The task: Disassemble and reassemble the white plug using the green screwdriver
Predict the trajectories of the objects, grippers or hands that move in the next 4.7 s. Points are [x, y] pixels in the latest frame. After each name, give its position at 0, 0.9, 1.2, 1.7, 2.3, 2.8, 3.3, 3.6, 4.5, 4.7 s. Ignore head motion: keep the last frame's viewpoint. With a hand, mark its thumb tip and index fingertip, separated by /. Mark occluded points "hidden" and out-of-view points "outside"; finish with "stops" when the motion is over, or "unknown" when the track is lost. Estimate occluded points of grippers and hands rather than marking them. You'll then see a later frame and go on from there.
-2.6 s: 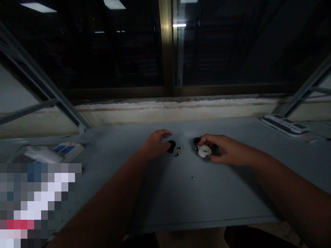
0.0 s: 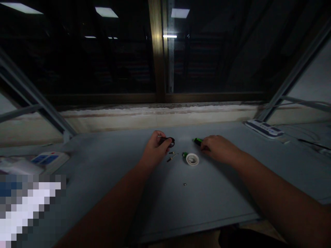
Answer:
white round plastic socket: [192, 160] [192, 160] [192, 160] [191, 160] [199, 150] stops
black plug body half: [169, 142] [185, 148] [184, 148] [177, 144] [165, 138] [168, 140] [179, 147] stops
small green plug insert: [185, 155] [185, 155] [185, 155] [185, 155] [185, 155] [188, 149] [190, 147] [187, 148] stops
left hand: [173, 139]/[165, 138] [188, 150]/[184, 146] [187, 150]/[183, 145] [183, 145]/[179, 139] [170, 137]/[166, 134] [175, 142]/[172, 135] [186, 154]/[186, 142] [188, 156]/[188, 143] [187, 150]/[186, 143] [187, 150]/[185, 143]
right hand: [205, 150]/[201, 152] [190, 150]/[190, 150] [191, 151]/[190, 150] [188, 153]/[181, 146] [195, 155]/[189, 148] [189, 153]/[187, 149] [191, 153]/[190, 145] [190, 153]/[187, 147] [188, 153]/[185, 148] [187, 152]/[185, 147]

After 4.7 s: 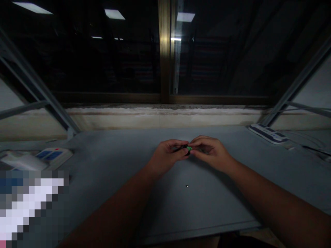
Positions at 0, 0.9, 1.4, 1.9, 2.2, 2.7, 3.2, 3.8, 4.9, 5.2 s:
black plug body half: [184, 149] [187, 148] [186, 152] [168, 138] [169, 137] [173, 139] [168, 138] [171, 139] [185, 145] [185, 146]
small green plug insert: [189, 148] [192, 145] [189, 147] [165, 133] [164, 133] [166, 136] [161, 136] hidden hidden hidden
metal plug prong: [172, 161] [172, 161] [172, 161] [172, 161] [172, 161] [172, 161] [172, 161] [180, 152] [190, 143] [190, 144]
small metal screw: [187, 186] [187, 186] [187, 186] [187, 186] [186, 186] hidden hidden hidden [188, 166] [188, 166]
left hand: [191, 151]/[189, 145] [188, 152]/[190, 142] [190, 153]/[189, 142] [169, 135]/[166, 133] [169, 135]/[162, 133] [174, 139]/[171, 133] [170, 138]/[164, 133] [169, 136]/[169, 133] [185, 148]/[181, 142] [186, 147]/[181, 143]
right hand: [191, 154]/[188, 148] [191, 149]/[192, 147] [190, 151]/[189, 148] [190, 178]/[186, 175] [189, 189]/[187, 192] [193, 173]/[190, 176] [182, 167]/[174, 161] [185, 158]/[178, 156] [193, 144]/[192, 143] [193, 146]/[191, 146]

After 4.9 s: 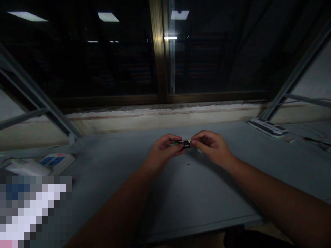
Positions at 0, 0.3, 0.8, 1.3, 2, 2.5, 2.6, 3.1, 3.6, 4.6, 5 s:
black plug body half: [184, 144] [184, 145] [183, 148] [173, 141] [172, 143] [176, 144] [177, 144] [176, 144] [175, 144] [176, 146] [177, 148]
metal plug prong: [189, 141] [189, 142] [187, 145] [175, 138] [174, 140] [181, 142] [181, 142] [181, 142] [181, 143] hidden hidden
metal plug prong: [174, 154] [174, 154] [174, 154] [174, 154] [184, 150] [184, 147] [184, 147] [185, 146] [185, 147] stops
left hand: [185, 146]/[180, 141] [185, 145]/[180, 142] [186, 147]/[184, 143] [174, 139]/[174, 137] [175, 141]/[174, 139] [183, 145]/[179, 141] [184, 145]/[180, 142] [185, 147]/[179, 143] [184, 148]/[176, 145] [186, 151]/[176, 147] [186, 154]/[176, 148]
right hand: [192, 143]/[192, 142] [192, 144]/[191, 144] [192, 148]/[188, 148] [181, 154]/[175, 149] [185, 154]/[182, 152] [186, 148]/[188, 146] [186, 148]/[187, 146] [188, 147]/[187, 147] [187, 150]/[188, 148] [191, 152]/[188, 152] [191, 150]/[189, 150]

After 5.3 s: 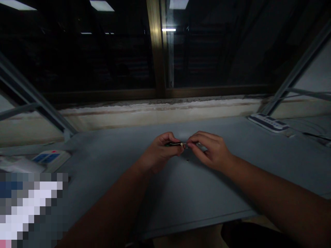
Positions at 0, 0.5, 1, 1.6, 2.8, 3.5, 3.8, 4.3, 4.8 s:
black plug body half: [175, 144] [175, 144] [175, 144] [175, 144] [174, 144] [173, 144] [172, 143] [156, 130] [156, 132]
left hand: [185, 150]/[174, 144] [185, 151]/[175, 144] [185, 150]/[174, 144] [185, 151]/[175, 144] [184, 150]/[174, 144] [183, 149]/[173, 144] [183, 148]/[174, 143] [167, 133]/[158, 131] [167, 134]/[159, 132]
right hand: [190, 146]/[188, 147] [189, 146]/[187, 147] [189, 146]/[187, 148] [190, 145]/[188, 148] [189, 146]/[187, 147] [197, 138]/[193, 139] [208, 128]/[204, 127] [182, 157]/[174, 150] [166, 154]/[160, 156]

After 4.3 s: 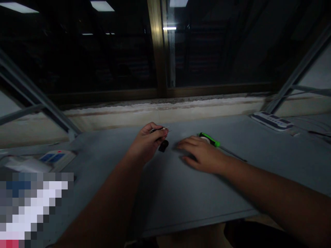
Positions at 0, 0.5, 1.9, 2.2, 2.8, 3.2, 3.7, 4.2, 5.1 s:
black plug body half: [158, 130] [159, 132] [180, 145] [179, 146] [184, 144] [180, 141] [179, 141] [181, 140] [184, 141]
black plug cover half: [163, 146] [163, 152] [182, 143] [182, 143] [190, 141] [182, 138] [181, 138] [182, 138] [186, 139]
left hand: [169, 132]/[160, 130] [169, 134]/[161, 132] [181, 136]/[185, 137] [183, 138]/[186, 137] [187, 144]/[185, 136] [186, 145]/[184, 134] [188, 147]/[183, 137] [187, 144]/[185, 137] [185, 141]/[185, 135]
right hand: [185, 157]/[177, 149] [168, 153]/[162, 155] [186, 149]/[182, 139] [186, 149]/[182, 139] [186, 150]/[181, 141] [187, 147]/[181, 139] [188, 144]/[186, 138] [188, 145]/[186, 138] [189, 146]/[183, 138]

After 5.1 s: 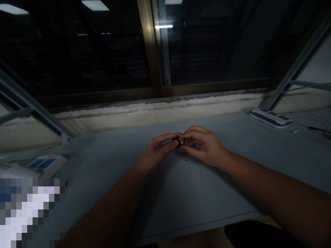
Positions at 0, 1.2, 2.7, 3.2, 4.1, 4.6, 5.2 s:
black plug body half: [178, 142] [178, 141] [158, 136] [165, 139] [177, 143] stops
black plug cover half: [179, 141] [179, 141] [158, 135] [165, 137] [177, 142] stops
small metal screw: [186, 161] [186, 161] [185, 160] [184, 148] [183, 144] hidden hidden
left hand: [179, 143]/[180, 135] [181, 143]/[180, 138] [154, 128]/[161, 129] [165, 129]/[168, 132] [183, 149]/[183, 140] stops
right hand: [184, 148]/[177, 139] [185, 145]/[185, 145] [188, 162]/[186, 166] [187, 150]/[185, 152] [186, 146]/[184, 147] [187, 145]/[184, 146] [187, 144]/[184, 144]

